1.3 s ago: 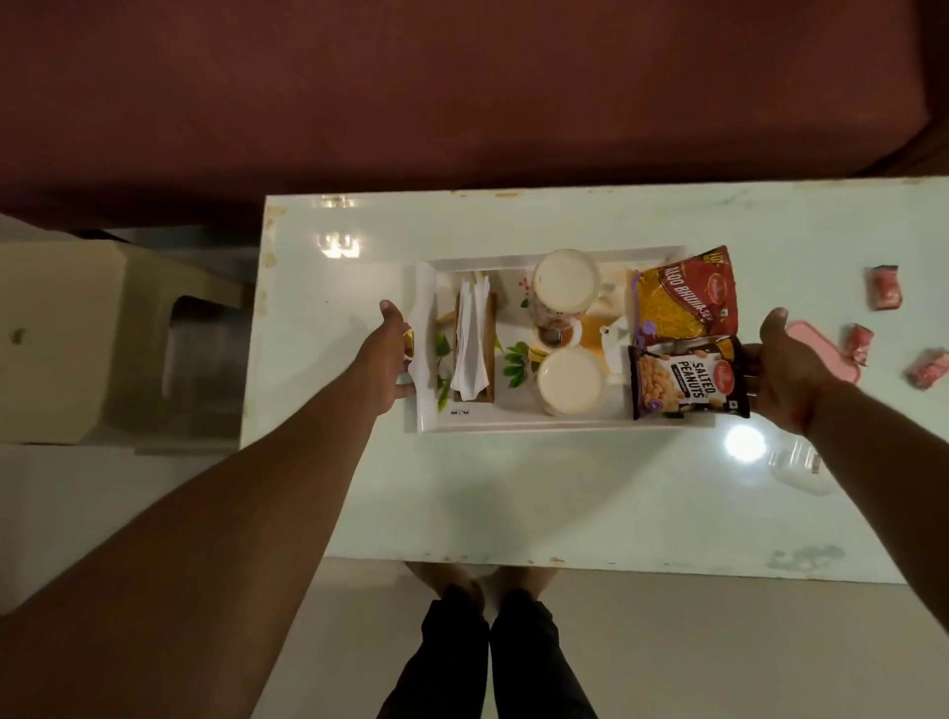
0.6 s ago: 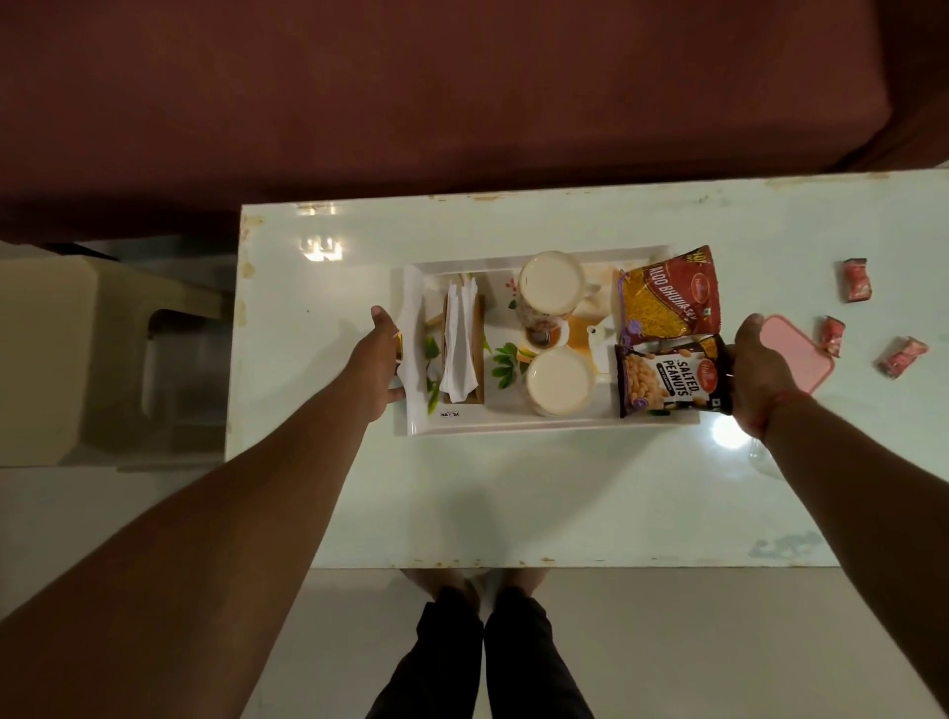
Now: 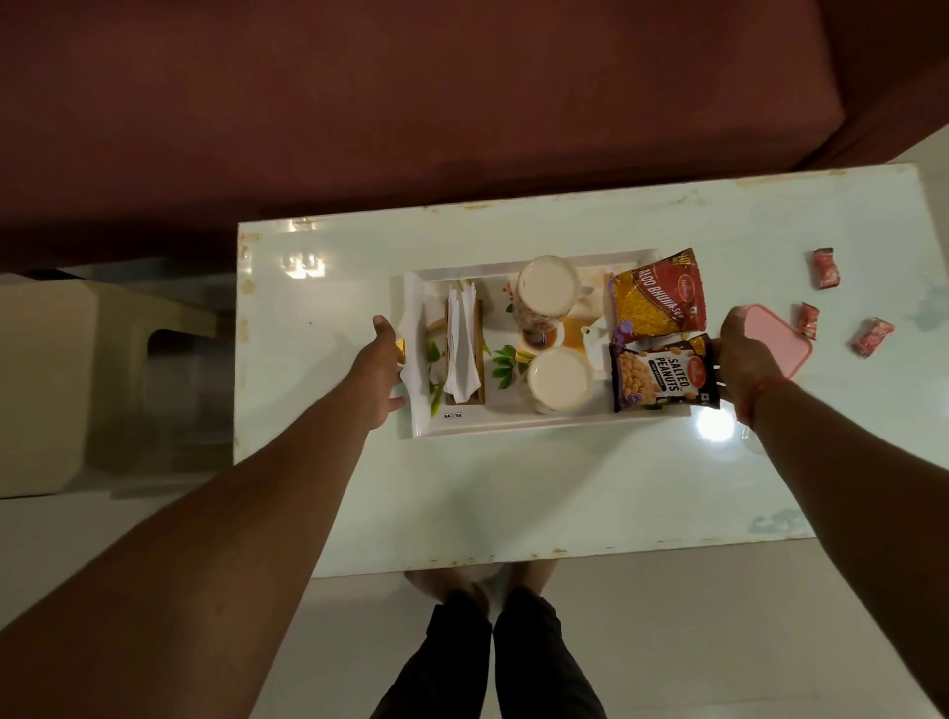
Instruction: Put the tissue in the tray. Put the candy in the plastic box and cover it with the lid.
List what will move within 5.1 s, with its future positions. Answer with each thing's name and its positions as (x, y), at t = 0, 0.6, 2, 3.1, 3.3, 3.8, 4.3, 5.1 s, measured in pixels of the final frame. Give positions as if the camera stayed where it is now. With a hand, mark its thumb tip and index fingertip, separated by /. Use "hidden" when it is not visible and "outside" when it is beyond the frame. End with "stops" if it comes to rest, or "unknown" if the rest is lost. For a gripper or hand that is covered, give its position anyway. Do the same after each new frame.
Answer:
red wrapped candy: (808, 320) (808, 320) (808, 320) (858, 346) (868, 351) (775, 432) stops
left hand: (382, 317)/(402, 344) (607, 348)/(591, 308) (753, 388)/(738, 413) (743, 399)/(734, 423) (740, 404)/(725, 427) (744, 397)/(731, 419) (733, 413)/(723, 439) (737, 432)/(721, 452)
right hand: (736, 306)/(686, 359) (792, 370)/(802, 356) (868, 365)/(867, 363) (873, 343)/(853, 340) (895, 365)/(875, 353) (862, 314)/(858, 290) (868, 325)/(841, 305) (816, 332)/(813, 318)

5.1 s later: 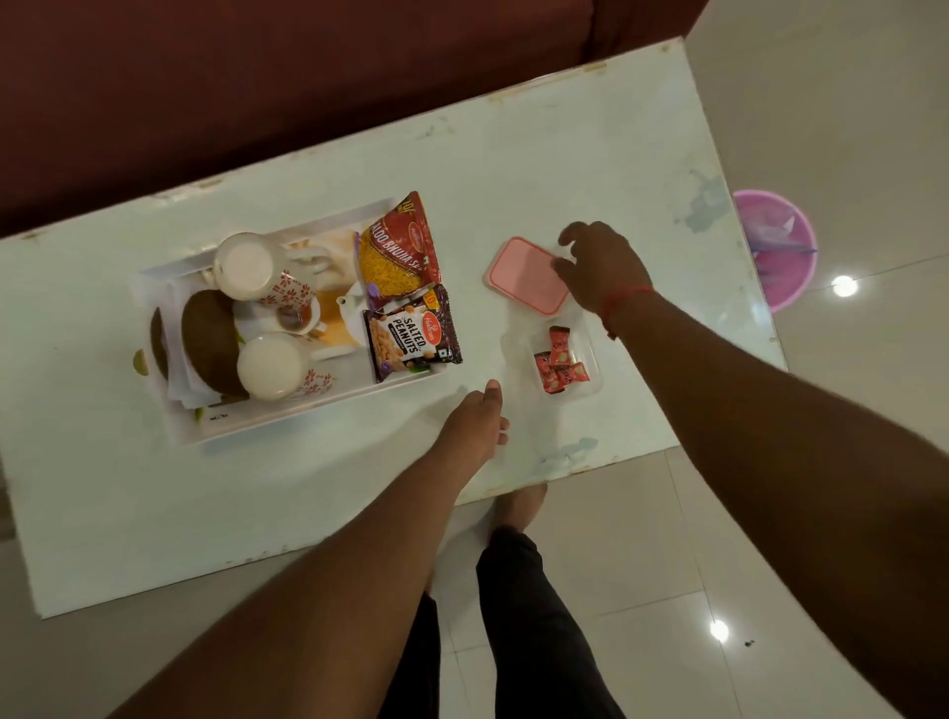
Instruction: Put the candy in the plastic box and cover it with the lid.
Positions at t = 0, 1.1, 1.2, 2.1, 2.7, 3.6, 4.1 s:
pink plastic lid: (529, 274) (596, 214) (574, 220) (570, 370) (560, 355) (563, 358) (544, 302)
clear plastic box: (556, 360) (556, 360) (556, 360) (568, 380) (559, 366) (562, 365) (544, 312)
left hand: (490, 381)/(497, 401) (492, 373)/(513, 388) (502, 347)/(517, 355) (543, 374)/(535, 342) (532, 362)/(523, 335) (537, 371)/(536, 360) (538, 328)/(529, 305)
right hand: (559, 259)/(565, 243) (627, 215)/(621, 210) (613, 239)/(604, 237) (611, 364)/(605, 368) (600, 350)/(597, 350) (591, 343)/(597, 357) (585, 322)/(573, 295)

